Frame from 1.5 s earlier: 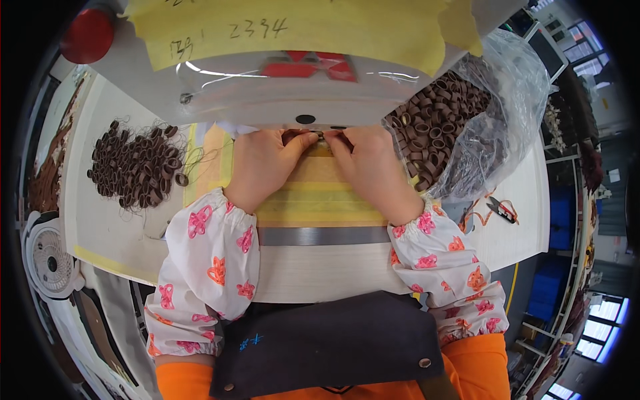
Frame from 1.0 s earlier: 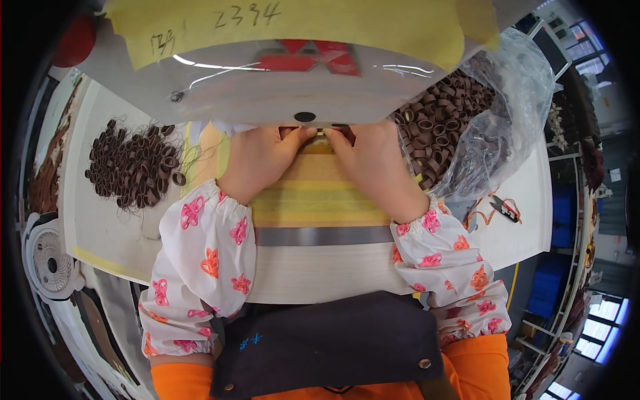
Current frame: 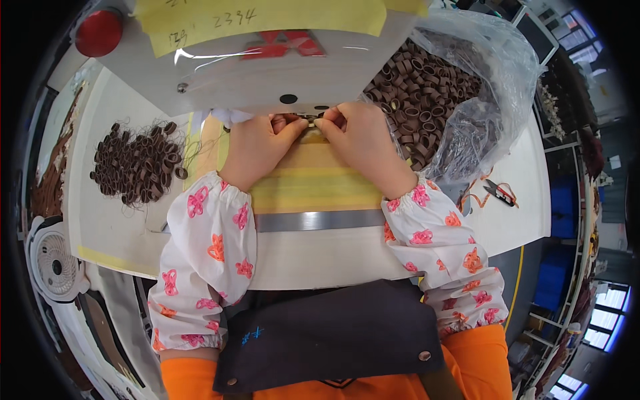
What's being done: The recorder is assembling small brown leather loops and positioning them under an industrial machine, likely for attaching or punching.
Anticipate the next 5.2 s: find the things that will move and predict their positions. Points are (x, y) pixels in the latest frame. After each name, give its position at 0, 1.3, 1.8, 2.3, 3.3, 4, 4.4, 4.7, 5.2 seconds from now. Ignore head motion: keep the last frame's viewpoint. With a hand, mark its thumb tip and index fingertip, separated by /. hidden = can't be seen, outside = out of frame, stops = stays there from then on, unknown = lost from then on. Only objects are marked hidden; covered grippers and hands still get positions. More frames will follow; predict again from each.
small brown leather loop: (311, 121) (214, 158) (214, 158) (214, 158) (214, 158) (175, 166) hidden hidden hidden
small brown leather loop: hidden (304, 126) (309, 125) (309, 124) (310, 122) (229, 139) stops
small brown leather loop: hidden hidden hidden hidden hidden hidden (328, 137) (320, 139) (309, 147)
left hand: (294, 126)/(286, 124) (301, 138)/(294, 133) (301, 129)/(288, 135) (300, 126)/(293, 130) (305, 121)/(290, 129) (205, 148)/(200, 133) (296, 133)/(285, 118) (294, 125)/(286, 128) (313, 156)/(301, 149)
right hand: (321, 123)/(334, 122) (317, 135)/(327, 130) (324, 124)/(328, 120) (325, 123)/(333, 118) (323, 123)/(332, 121) (390, 84)/(385, 78) (338, 136)/(333, 126) (329, 145)/(328, 134) (316, 159)/(314, 138)

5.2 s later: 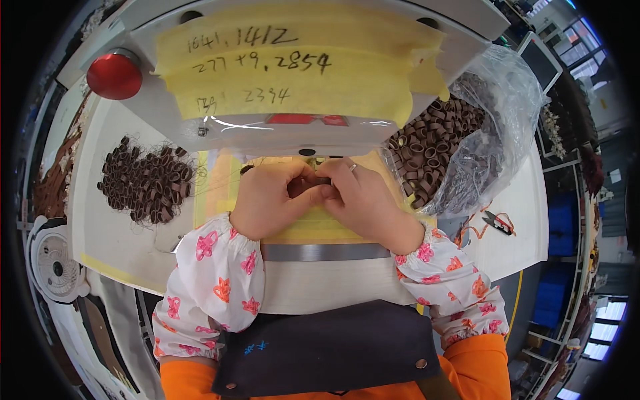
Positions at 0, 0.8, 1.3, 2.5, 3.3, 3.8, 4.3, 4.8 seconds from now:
small brown leather loop: (318, 181) (320, 179) (321, 160) (320, 160) (318, 157) (318, 151) (273, 165) (219, 186)
small brown leather loop: hidden hidden hidden hidden hidden hidden (348, 181) (316, 171)
left hand: (321, 190)/(310, 181) (316, 181)/(313, 176) (313, 165)/(299, 170) (309, 159)/(300, 157) (314, 156)/(300, 154) (307, 155)/(297, 152) (312, 199)/(319, 191) (312, 181)/(310, 174)
right hand: (324, 192)/(323, 173) (327, 187)/(327, 174) (331, 165)/(336, 159) (333, 157)/(342, 155) (331, 156)/(343, 155) (329, 155)/(340, 154) (323, 188)/(327, 179) (324, 179)/(334, 176)

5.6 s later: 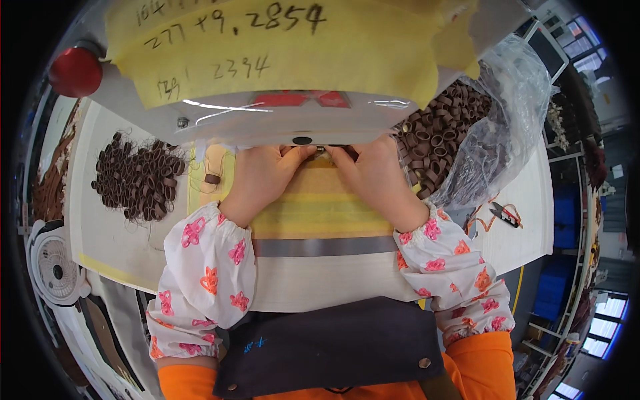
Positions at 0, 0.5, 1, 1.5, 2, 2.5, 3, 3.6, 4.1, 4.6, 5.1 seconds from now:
small brown leather loop: (321, 149) (320, 150) (317, 148) (321, 147) (283, 168) (262, 167) (238, 167) stops
small brown leather loop: hidden hidden hidden hidden hidden hidden hidden (302, 173) (320, 156) (321, 143) (322, 143)
left hand: (312, 149)/(296, 160) (309, 148)/(304, 145) (305, 147)/(299, 146) (313, 143)/(298, 147) (272, 171)/(252, 185) (271, 168)/(269, 151) (304, 147)/(295, 144) (316, 180)/(311, 171) (312, 163)/(307, 151) (313, 146)/(305, 144) (312, 144)/(302, 140)
right hand: (337, 147)/(341, 145) (336, 146)/(342, 143) (332, 143)/(341, 141) (334, 144)/(342, 143) (349, 142)/(356, 139) (416, 87)/(422, 83) (399, 85)/(401, 78) (321, 187)/(310, 168) (325, 167)/(332, 153) (336, 147)/(339, 144) (339, 144)/(344, 140)

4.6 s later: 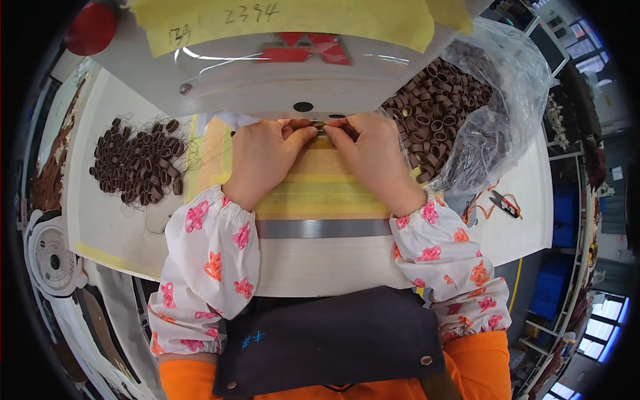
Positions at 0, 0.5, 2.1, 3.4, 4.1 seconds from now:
small brown leather loop: (320, 126) (321, 126) hidden (235, 141) (235, 141)
small brown leather loop: hidden hidden (342, 145) (319, 129) (321, 131)
left hand: (311, 129)/(304, 127) (311, 126)/(300, 123) (305, 162)/(316, 153) (316, 127)/(301, 138) (310, 129)/(303, 129)
right hand: (335, 130)/(338, 126) (338, 126)/(343, 123) (322, 148)/(327, 141) (334, 127)/(337, 124) (336, 127)/(342, 123)

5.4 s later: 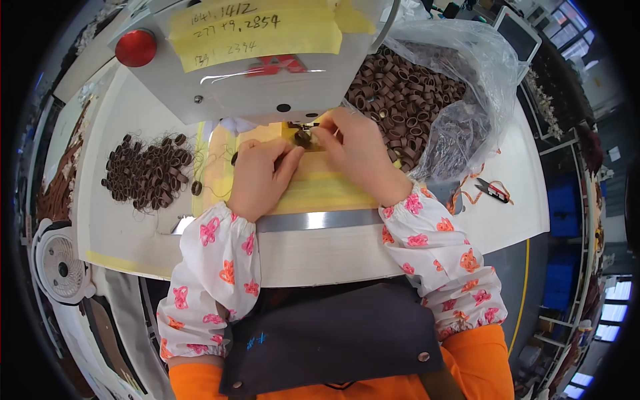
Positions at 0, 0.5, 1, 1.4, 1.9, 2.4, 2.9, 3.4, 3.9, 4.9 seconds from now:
small brown leather loop: (302, 139) (235, 145) (235, 145) hidden hidden hidden hidden hidden hidden hidden
small brown leather loop: hidden (355, 99) (355, 108) (318, 147) (307, 155) (309, 149) (308, 133) (309, 132) (309, 132) (307, 137)
left hand: (298, 148)/(285, 156) (225, 155)/(223, 151) (291, 142)/(281, 140) (301, 157)/(300, 147) (310, 167)/(307, 150) (306, 156)/(299, 152) (302, 143)/(294, 138) (301, 133)/(295, 134) (301, 135)/(292, 134) (295, 150)/(298, 141)
right hand: (326, 126)/(333, 125) (360, 104)/(361, 95) (358, 117)/(352, 105) (326, 154)/(318, 140) (317, 164)/(314, 145) (315, 157)/(318, 148) (323, 135)/(325, 133) (322, 132)/(324, 130) (324, 130)/(331, 130) (315, 136)/(328, 131)

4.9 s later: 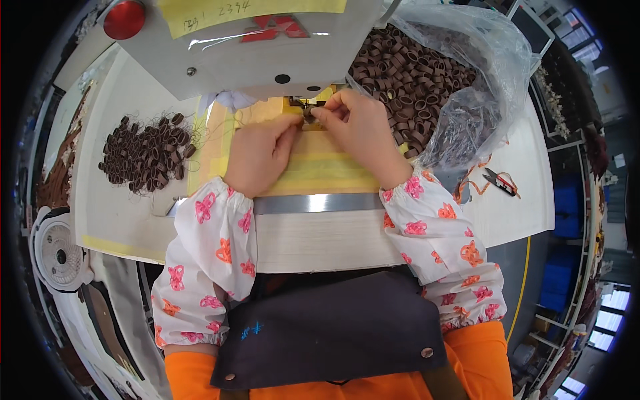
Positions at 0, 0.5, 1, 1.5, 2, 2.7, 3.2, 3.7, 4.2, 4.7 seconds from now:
small brown leather loop: (309, 116) (261, 127) (210, 143) (210, 143) (210, 143) (210, 143) (210, 143) (210, 143) hidden hidden
small brown leather loop: hidden hidden (293, 129) (312, 116) (312, 120) (312, 121) (308, 117) (308, 118) (242, 133) hidden
small brown leather loop: hidden hidden hidden hidden hidden hidden hidden hidden (367, 78) (324, 124)
left hand: (296, 130)/(300, 120) (311, 132)/(317, 126) (299, 137)/(302, 124) (313, 118)/(293, 130) (303, 119)/(296, 120) (299, 121)/(295, 117) (301, 116)/(287, 126) (299, 131)/(284, 140) (235, 134)/(231, 122) (293, 124)/(281, 121)
right hand: (318, 116)/(332, 111) (314, 189)/(312, 181) (309, 129)/(316, 126) (326, 117)/(329, 113) (326, 117)/(329, 113) (324, 115)/(333, 112) (323, 116)/(332, 113) (324, 118)/(333, 116) (377, 81)/(373, 74) (328, 126)/(319, 117)

